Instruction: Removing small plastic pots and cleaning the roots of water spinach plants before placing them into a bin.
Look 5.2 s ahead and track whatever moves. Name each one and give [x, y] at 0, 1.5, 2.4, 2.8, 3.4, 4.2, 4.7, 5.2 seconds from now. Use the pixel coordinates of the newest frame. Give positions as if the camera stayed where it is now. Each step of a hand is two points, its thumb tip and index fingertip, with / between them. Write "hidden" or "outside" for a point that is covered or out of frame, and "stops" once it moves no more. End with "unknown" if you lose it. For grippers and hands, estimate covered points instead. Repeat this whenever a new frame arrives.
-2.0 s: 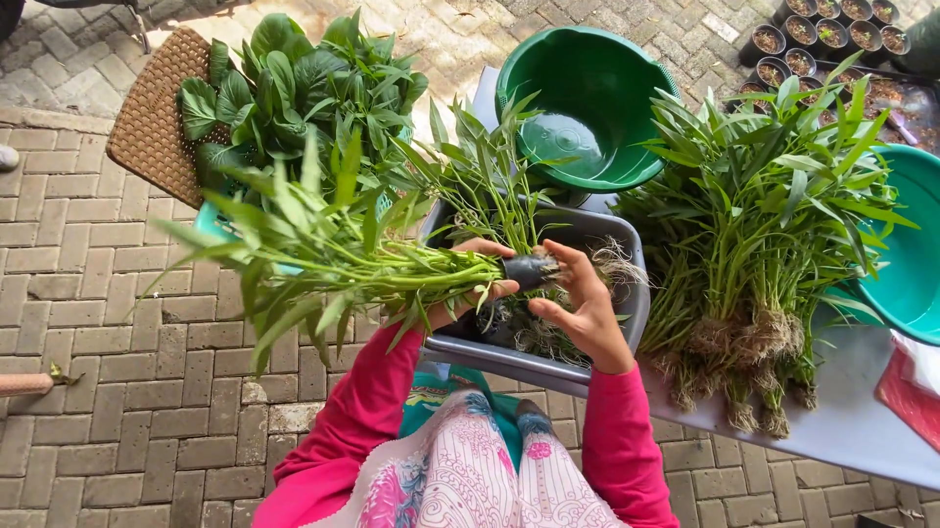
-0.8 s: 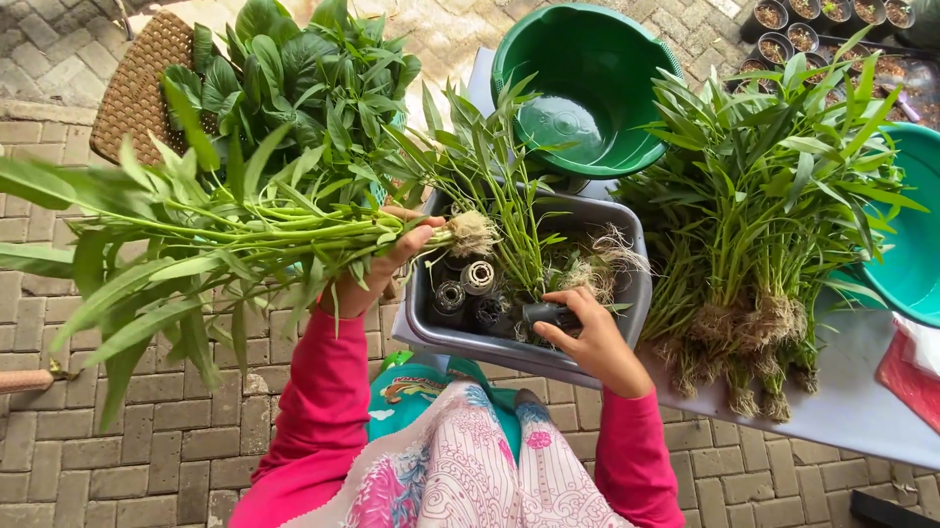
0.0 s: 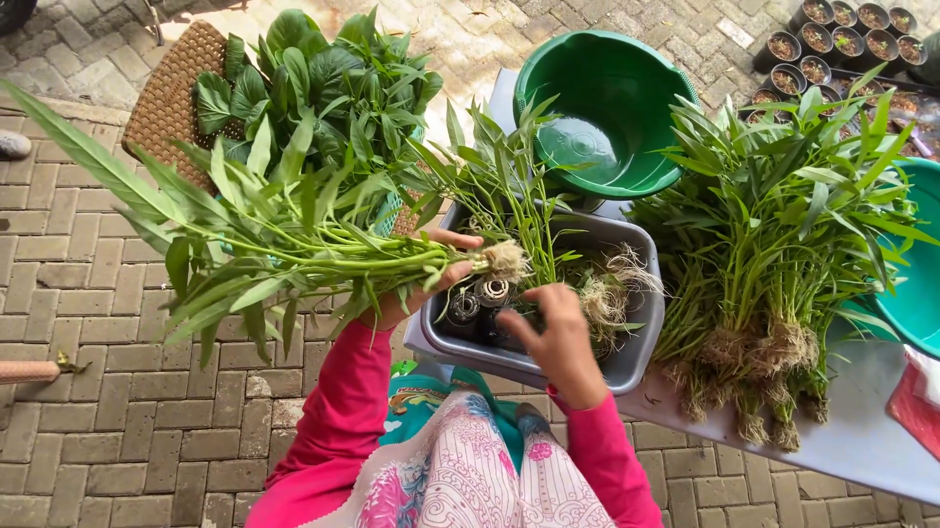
water spinach bunch: [308, 249] [434, 219] [436, 218] [439, 218] [449, 206] [502, 182] [479, 165] [476, 164]
left hand: [468, 266]/[475, 244] [549, 287]/[560, 239] [548, 301]/[561, 271] [547, 299]/[567, 266] [558, 297]/[558, 260] [513, 242]/[535, 231] [529, 224]/[534, 206] [526, 219]/[524, 201]
right hand: [503, 323]/[523, 297] [607, 296]/[619, 278] [568, 286]/[574, 278] [561, 296]/[569, 294] [593, 300]/[616, 276] [602, 287]/[571, 296] [574, 296]/[564, 277] [587, 292]/[585, 276]

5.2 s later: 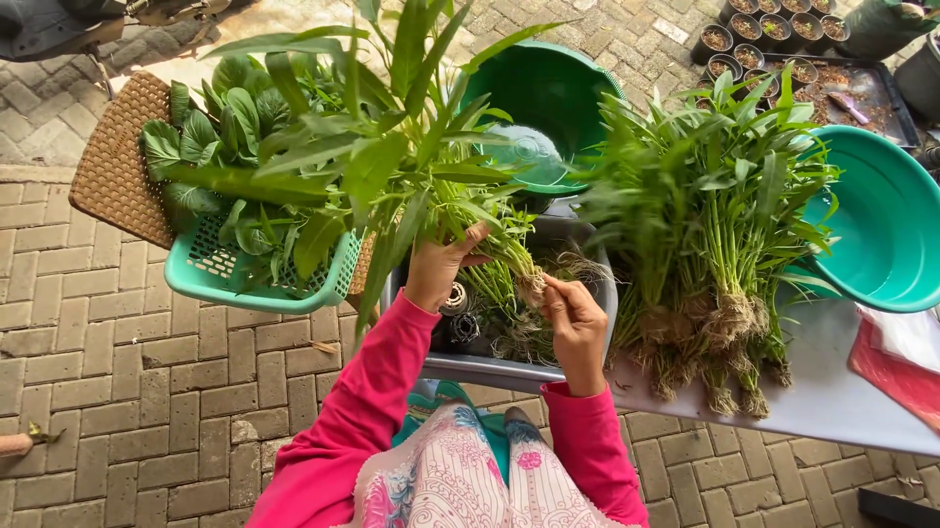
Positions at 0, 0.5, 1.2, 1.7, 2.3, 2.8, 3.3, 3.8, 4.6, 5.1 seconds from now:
water spinach bunch: [426, 183] [445, 164] [458, 164] [494, 174] [520, 182] [534, 177] [541, 177] [544, 179] [526, 196] [533, 198]
left hand: [480, 229]/[477, 213] [481, 236]/[480, 217] [489, 241]/[485, 234] [505, 248]/[495, 238] [517, 273]/[500, 241] [516, 279]/[502, 260] [516, 279]/[502, 256] [517, 289]/[501, 260] [489, 271]/[494, 271] [508, 295]/[505, 278]
right hand: [549, 292]/[545, 277] [547, 312]/[535, 299] [570, 307]/[579, 277] [558, 299]/[561, 283] [508, 235]/[513, 211] [516, 227]/[523, 218] [512, 236]/[522, 210] [499, 237]/[513, 212] [573, 260]/[579, 244] [560, 246]/[569, 235]

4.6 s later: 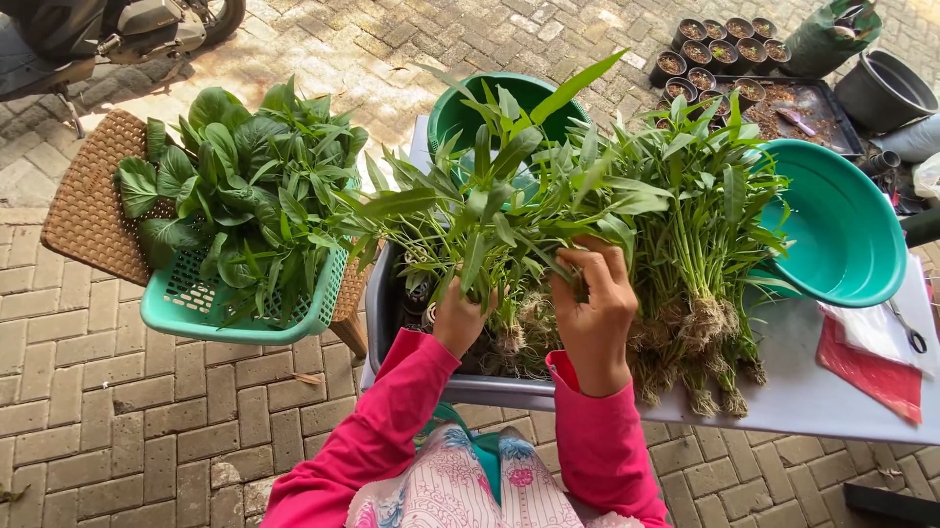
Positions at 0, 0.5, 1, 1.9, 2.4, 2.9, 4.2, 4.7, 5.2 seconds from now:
water spinach bunch: [514, 213] [520, 215] [505, 208] [480, 254] [490, 251] [507, 258] [593, 184] [725, 210] [734, 211]
left hand: [480, 287]/[485, 286] [500, 309]/[496, 293] [494, 288]/[484, 278] [442, 266]/[465, 246] [444, 280]/[479, 253] [462, 264]/[492, 255] [528, 285]/[521, 230] [435, 276]/[435, 274] [420, 287]/[419, 281]
right hand: [562, 269]/[567, 254] [550, 257]/[557, 246] [575, 269]/[577, 263] [556, 244]/[570, 214] [529, 246]/[537, 229] [537, 243]/[551, 227] [553, 280]/[564, 246] [720, 277]/[746, 260] [722, 280]/[764, 252]

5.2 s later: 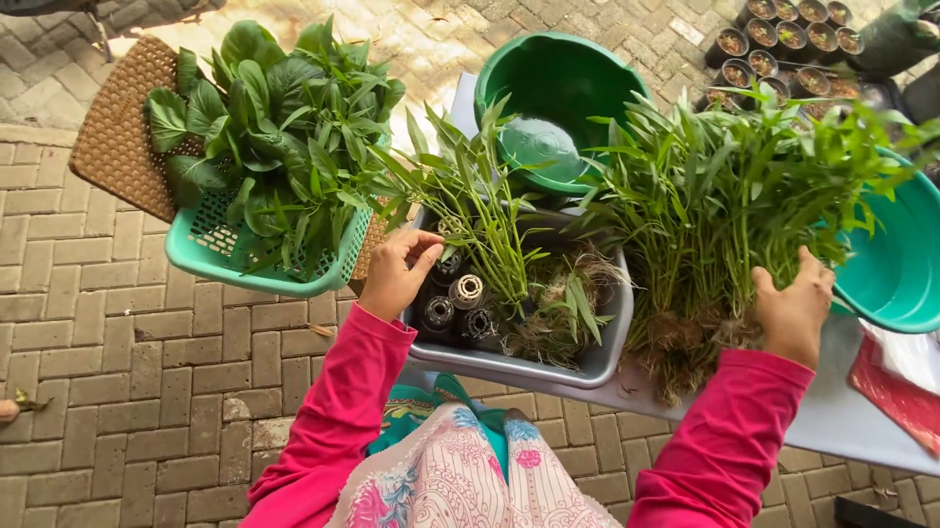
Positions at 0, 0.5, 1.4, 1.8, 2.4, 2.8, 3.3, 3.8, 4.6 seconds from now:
water spinach bunch: [786, 198] [800, 206] [752, 215] stops
water spinach bunch: [477, 213] [477, 213] [477, 213] [484, 201] [404, 196] [373, 246] [354, 252] [378, 235] [332, 266]
small black plastic pot: hidden hidden hidden [537, 304] [544, 280] [521, 270] [515, 274] [515, 278] [480, 278]
left hand: [439, 246]/[438, 240] [438, 241]/[441, 232] [446, 249]/[447, 246] [454, 266]/[451, 264] [503, 241]/[513, 228] [515, 290]/[499, 244] [498, 285]/[480, 244] [495, 285]/[484, 240] [467, 295]/[453, 259]
right hand: [756, 270]/[807, 245] [772, 265]/[797, 254] [517, 288]/[534, 258] [522, 276]/[534, 238] [552, 264]/[547, 235] [540, 267]/[534, 246] [550, 262]/[524, 255] [555, 268]/[536, 272] [508, 284]/[496, 300]

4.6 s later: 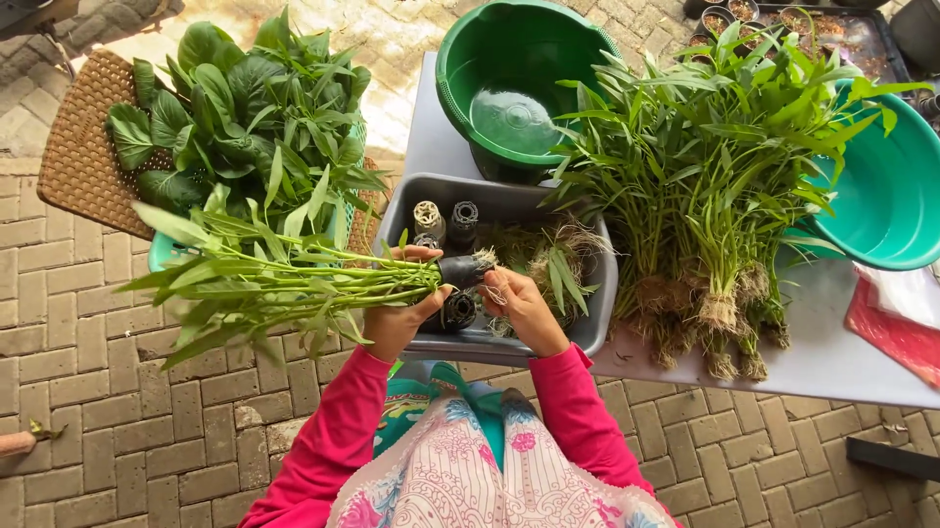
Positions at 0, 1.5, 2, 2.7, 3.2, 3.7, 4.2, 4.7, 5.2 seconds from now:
water spinach bunch: [294, 276] [250, 303] [309, 280] [221, 266] [236, 270] [343, 223] [388, 188] [420, 185] [405, 184]
small black plastic pot: [460, 270] [414, 261] [467, 277] [460, 262] [440, 276] [440, 276] hidden hidden hidden
left hand: [450, 289]/[431, 253] [411, 283]/[388, 252] [437, 289]/[430, 264] [339, 232]/[336, 224] [344, 240]/[343, 227] [452, 238]/[452, 206] [494, 247]/[497, 208] stops
right hand: [492, 273]/[482, 290] [488, 288]/[490, 287] [490, 279]/[481, 261] [477, 265]/[480, 229] [436, 283]/[443, 245] [498, 252]/[500, 246] [592, 238]/[576, 242] [538, 258]/[540, 250] [533, 262]/[534, 259]

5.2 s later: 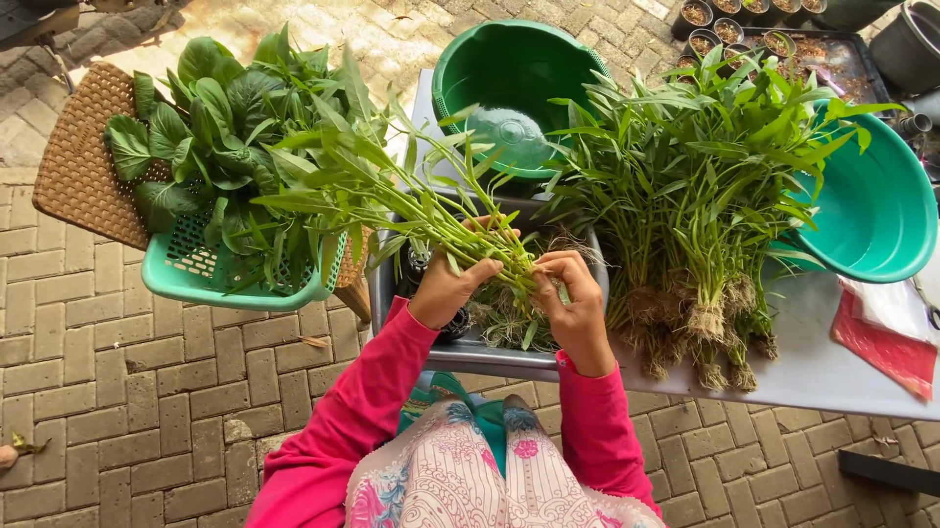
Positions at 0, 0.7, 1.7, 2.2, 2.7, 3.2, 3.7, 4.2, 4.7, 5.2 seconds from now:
left hand: [498, 264]/[500, 219] [493, 267]/[497, 221] [492, 270]/[500, 223] [491, 274]/[498, 221] stops
right hand: [536, 276]/[537, 273] [553, 269]/[554, 269] [524, 290]/[522, 276] [553, 269]/[550, 266] [544, 280]/[539, 276] [546, 275]/[541, 277] [528, 290]/[522, 277] [517, 290]/[522, 277] [545, 274]/[543, 272] [546, 275]/[547, 279]

